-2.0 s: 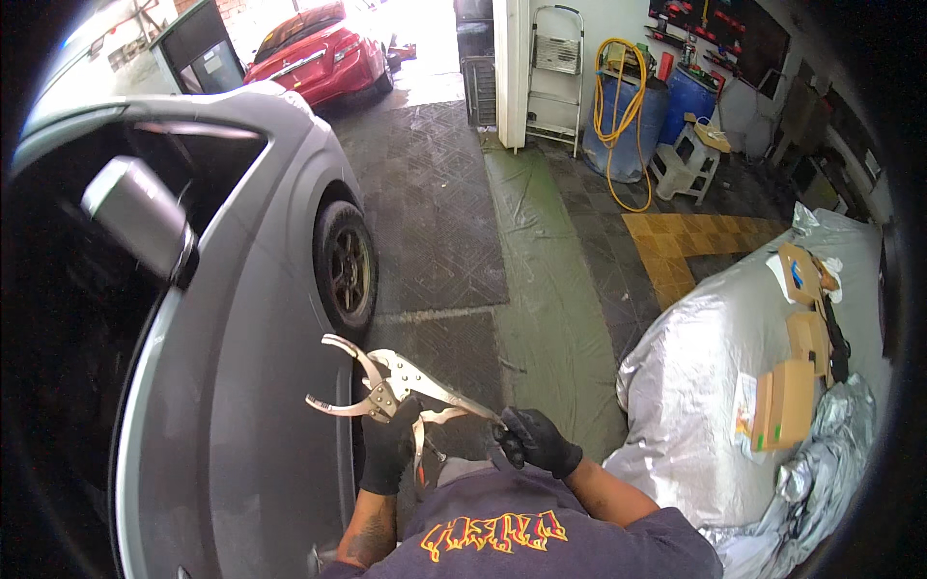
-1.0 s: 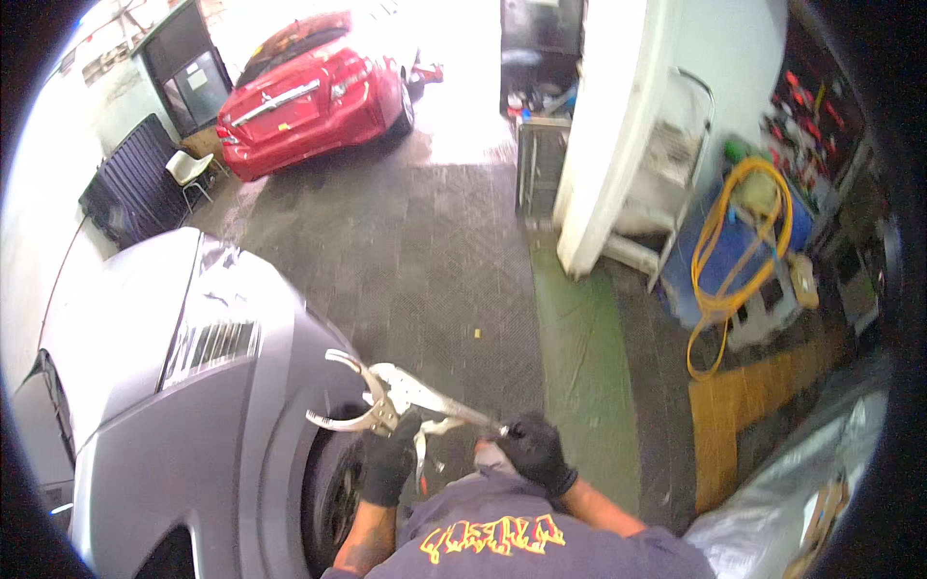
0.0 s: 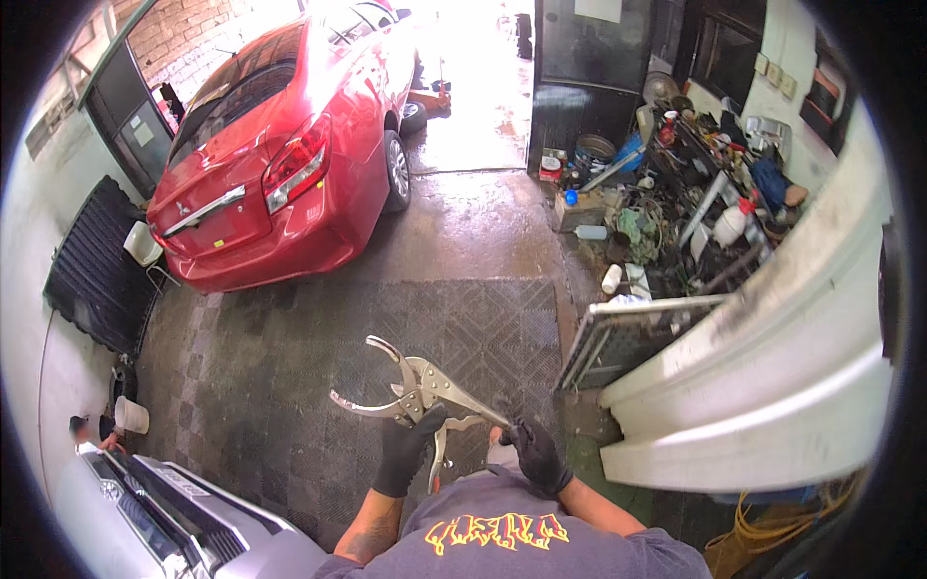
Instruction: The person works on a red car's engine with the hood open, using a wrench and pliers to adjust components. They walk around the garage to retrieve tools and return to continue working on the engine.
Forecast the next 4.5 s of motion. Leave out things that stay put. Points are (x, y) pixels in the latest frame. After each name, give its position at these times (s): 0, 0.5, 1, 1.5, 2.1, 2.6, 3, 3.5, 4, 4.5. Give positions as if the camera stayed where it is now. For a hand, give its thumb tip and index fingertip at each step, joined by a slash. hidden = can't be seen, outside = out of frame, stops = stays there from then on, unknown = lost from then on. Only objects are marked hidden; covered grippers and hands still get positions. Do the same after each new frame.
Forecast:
wide curved-jaw oil filter pliers: (410, 404) (397, 209) (423, 116) (433, 82) (459, 53) (459, 44) (468, 34) (472, 29) (461, 29) (443, 28)
silver locking pliers: (442, 389) (421, 205) (438, 116) (445, 80) (468, 54) (465, 45) (474, 35) (477, 31) (467, 29) (461, 24)
left hand: (437, 414)/(436, 405) (416, 209)/(414, 209) (435, 117)/(433, 117) (443, 83)/(442, 85) (466, 54)/(466, 55) (465, 45)/(464, 45) (472, 35)/(472, 35) (476, 29)/(476, 30) (464, 29)/(464, 30) (446, 28)/(447, 30)
right hand: (510, 442)/(509, 436) (480, 209)/(474, 219) (475, 127)/(477, 130) (472, 83)/(475, 87) (485, 59)/(487, 60) (482, 49)/(483, 51) (488, 39)/(489, 38) (487, 33)/(485, 35) (469, 29)/(469, 31) (462, 25)/(462, 27)

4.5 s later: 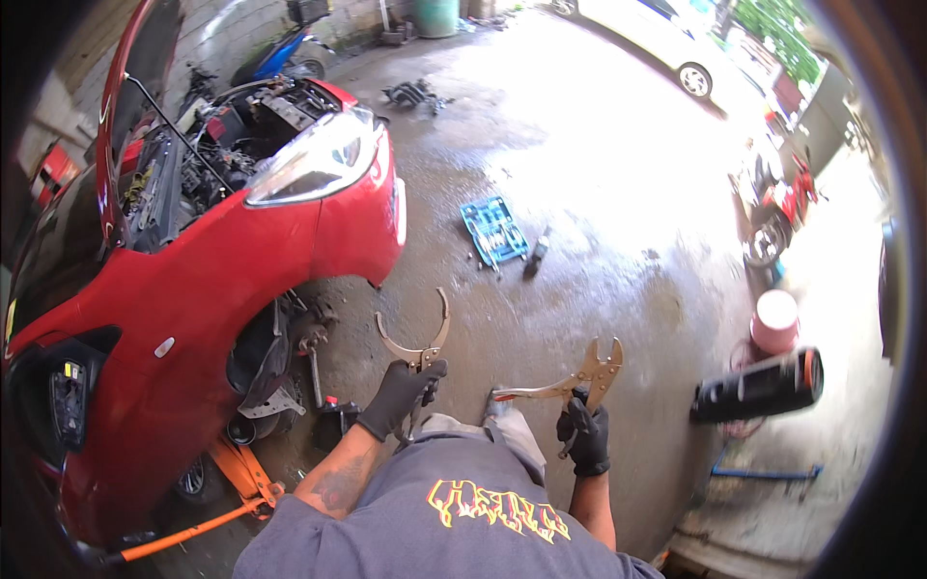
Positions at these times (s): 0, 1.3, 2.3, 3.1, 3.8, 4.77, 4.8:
wide curved-jaw oil filter pliers: (423, 359) (301, 121) (309, 110) stops
silver locking pliers: (591, 381) (440, 71) (322, 51) (237, 104) (225, 174) stops
left hand: (443, 367)/(440, 377) (307, 129)/(291, 126) (332, 61)/(324, 64) (256, 98)/(256, 103) (230, 162)/(231, 166) stops
right hand: (573, 401)/(567, 405) (441, 76)/(440, 81) (333, 50)/(327, 58) (241, 95)/(232, 103) (213, 181)/(211, 185) stops

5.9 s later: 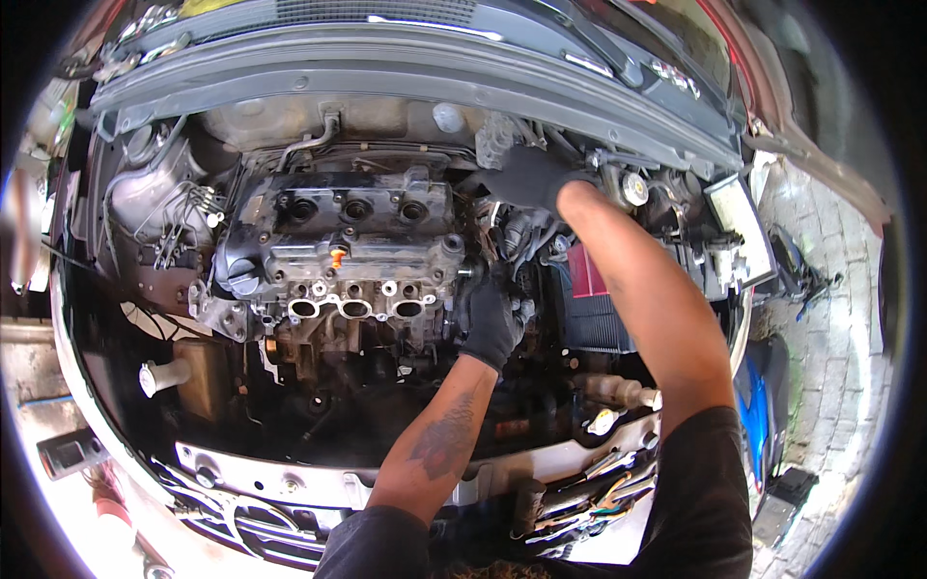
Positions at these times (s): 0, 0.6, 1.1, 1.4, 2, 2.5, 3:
silver locking pliers: (482, 239) (488, 218) (487, 235) (485, 236) (490, 242) (487, 233) (473, 229)
left hand: (506, 267)/(514, 272) (507, 264)/(515, 273) (500, 262)/(509, 268) (496, 267)/(506, 275) (505, 256)/(519, 264) (520, 262)/(517, 260) (481, 251)/(480, 176)
right hand: (484, 179)/(505, 178) (511, 196)/(517, 190) (501, 196)/(520, 198) (512, 204)/(509, 198) (501, 211)/(494, 203) (482, 179)/(481, 179) (462, 155)/(459, 153)

